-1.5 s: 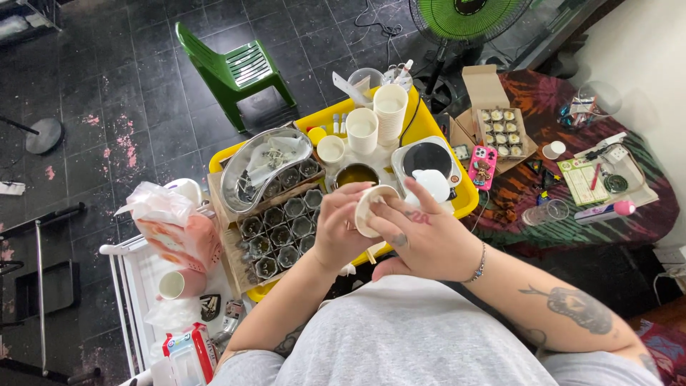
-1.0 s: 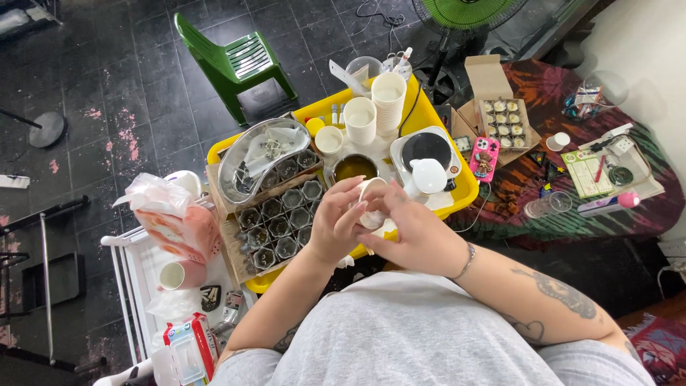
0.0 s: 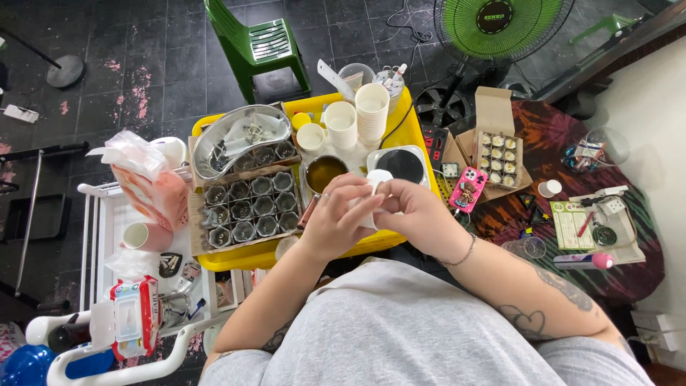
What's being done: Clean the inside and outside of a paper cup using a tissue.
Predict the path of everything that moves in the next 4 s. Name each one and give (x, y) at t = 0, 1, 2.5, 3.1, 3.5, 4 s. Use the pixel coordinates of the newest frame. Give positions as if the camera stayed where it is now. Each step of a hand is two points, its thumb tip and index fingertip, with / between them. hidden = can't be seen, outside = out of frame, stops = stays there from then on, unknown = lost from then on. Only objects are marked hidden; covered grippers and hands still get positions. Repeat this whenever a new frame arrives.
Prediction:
white paper cup: (364, 210) (362, 230) (339, 173) (310, 154) (318, 162) (318, 160)
white tissue: hidden hidden (342, 177) (315, 177) hidden hidden
left hand: (384, 228)/(381, 197) (372, 267)/(361, 175) (307, 147)/(330, 146) (269, 142)/(292, 125) (280, 135)/(317, 128) (280, 146)/(309, 132)
right hand: (375, 221)/(370, 213) (399, 243)/(383, 244) (335, 231)/(331, 193) (314, 198)/(302, 167) (332, 168)/(314, 156) (323, 160)/(317, 155)

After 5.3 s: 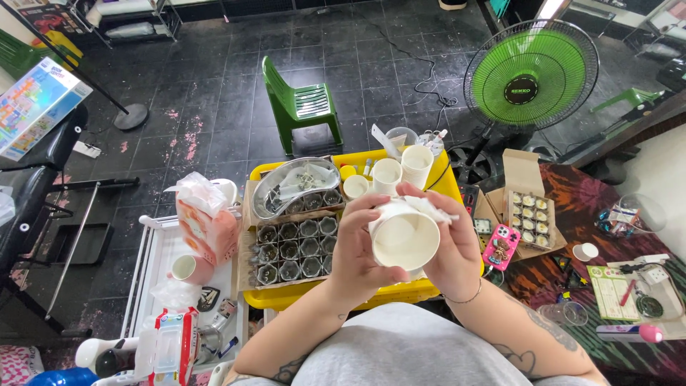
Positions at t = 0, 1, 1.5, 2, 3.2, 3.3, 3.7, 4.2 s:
white paper cup: (404, 237) (402, 250) (406, 230) (398, 231) (390, 235) (381, 226) (397, 241) (366, 174)
white tissue: (431, 209) (406, 219) hidden hidden (385, 274) (410, 224) (410, 264) (470, 234)
left hand: (402, 279)/(377, 211) (405, 283)/(386, 220) (397, 253)/(394, 252) (392, 250)/(396, 246) (384, 258)/(382, 259) (384, 250)/(378, 249) (396, 260)/(401, 250) (369, 189)/(368, 189)
right hand: (439, 226)/(432, 197) (425, 235)/(401, 212) (404, 257)/(397, 236) (389, 264)/(382, 239) (408, 246)/(381, 219) (407, 239)/(397, 207) (418, 241)/(414, 212) (476, 235)/(462, 217)

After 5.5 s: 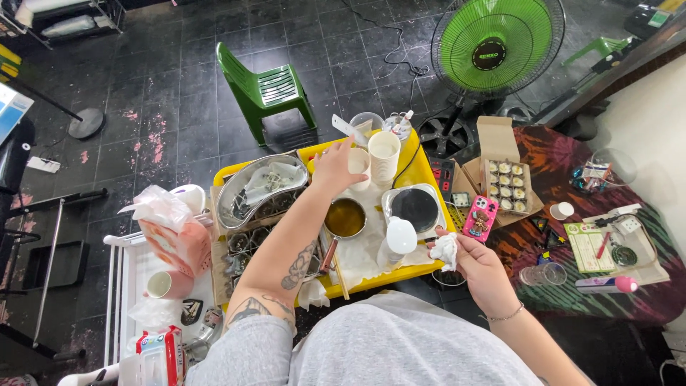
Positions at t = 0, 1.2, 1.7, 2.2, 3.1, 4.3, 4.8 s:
white tissue: (444, 251) (440, 253) (430, 251) (440, 237) (462, 209) hidden hidden
white paper cup: (357, 162) (319, 159) (370, 200) (380, 191) (358, 219) (348, 263) (339, 263)
left hand: (366, 182)/(351, 136) (329, 177)/(312, 140) (372, 220)/(378, 184) (382, 213)/(400, 205) (373, 230)/(319, 183) (376, 276)/(340, 259) (329, 280)/(349, 234)
right hand: (454, 245)/(438, 233) (450, 245)/(434, 237) (417, 248)/(417, 231) (383, 262)/(392, 215) (447, 219)/(462, 198) (356, 268)/(360, 254) (342, 271)/(343, 257)

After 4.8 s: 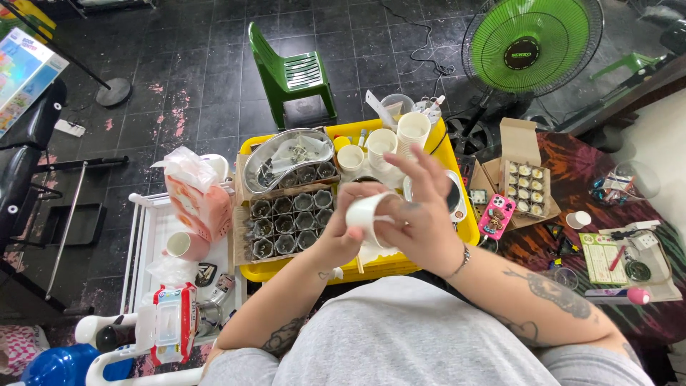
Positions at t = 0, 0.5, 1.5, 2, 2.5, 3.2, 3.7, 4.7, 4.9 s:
white tissue: hidden hidden hidden (391, 203) hidden hidden (368, 237) hidden hidden
white paper cup: (369, 220) (366, 224) (366, 214) (368, 217) (377, 229) (346, 228) (339, 230) (352, 243) (365, 241)
left hand: (359, 233)/(379, 196) (355, 233)/(370, 201) (355, 228)/(362, 190) (336, 209)/(366, 191) (373, 247)/(380, 207) (351, 250)/(348, 206) (347, 251)/(336, 209) (350, 235)/(357, 218) (361, 219)/(377, 218)
right hand: (371, 229)/(373, 215) (387, 212)/(384, 200) (373, 231)/(379, 228) (394, 218)/(403, 210) (386, 211)/(402, 208) (356, 229)/(366, 214) (343, 248)/(333, 225) (369, 234)/(360, 216) (375, 229)/(366, 221)

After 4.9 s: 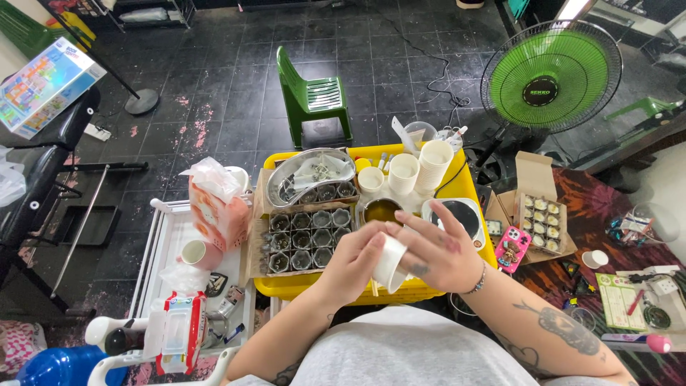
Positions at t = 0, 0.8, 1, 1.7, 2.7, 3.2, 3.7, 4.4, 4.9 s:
white tissue: hidden hidden (422, 239) (438, 229) (452, 267) hidden hidden (548, 271) (527, 250)
white paper cup: (388, 262) (436, 238) (471, 279) (459, 262) (461, 224) (431, 237) (434, 221) (386, 171) (393, 172)
left hand: (386, 240)/(401, 240) (406, 223)/(419, 214) (438, 253)/(445, 225) (433, 251)/(435, 233) (427, 234)/(431, 213) (426, 235)/(425, 212) (416, 221)/(408, 200) (365, 170)/(362, 170) (386, 156)/(379, 140)
right hand: (401, 251)/(392, 242) (434, 244)/(420, 235) (428, 235)/(411, 237) (444, 260)/(427, 246) (432, 287)/(428, 281) (442, 268)/(429, 215) (453, 227)/(424, 205) (567, 248)/(537, 246) (519, 258)/(529, 230)

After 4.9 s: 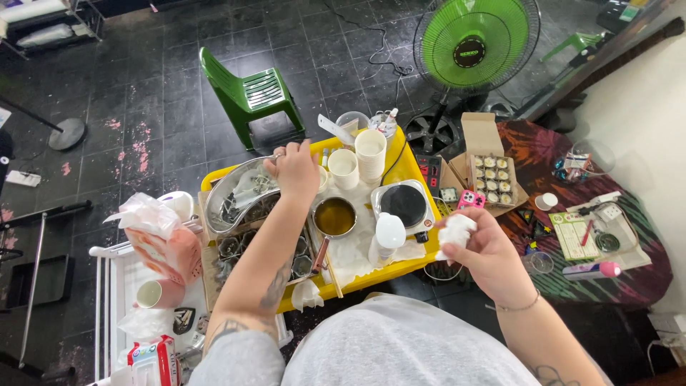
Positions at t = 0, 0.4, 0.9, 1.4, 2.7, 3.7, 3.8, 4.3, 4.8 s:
white tissue: (454, 235) (386, 236) (400, 261) (400, 251) (383, 249) (404, 269) (403, 265) (412, 243) (453, 232)
left hand: (313, 159)/(303, 143) (388, 247)/(387, 234) (370, 298)/(363, 289) (398, 268)/(397, 244) (354, 264)/(322, 192) (380, 256)/(374, 202) (386, 258)/(369, 197) (401, 269)/(415, 253) (357, 172)/(333, 142)
right hand: (448, 245)/(455, 214) (402, 249)/(407, 214) (434, 218)/(437, 202) (410, 248)/(422, 205) (421, 244)/(405, 232) (403, 263)/(392, 255) (404, 261)/(392, 252) (429, 238)/(404, 220) (457, 229)/(454, 211)

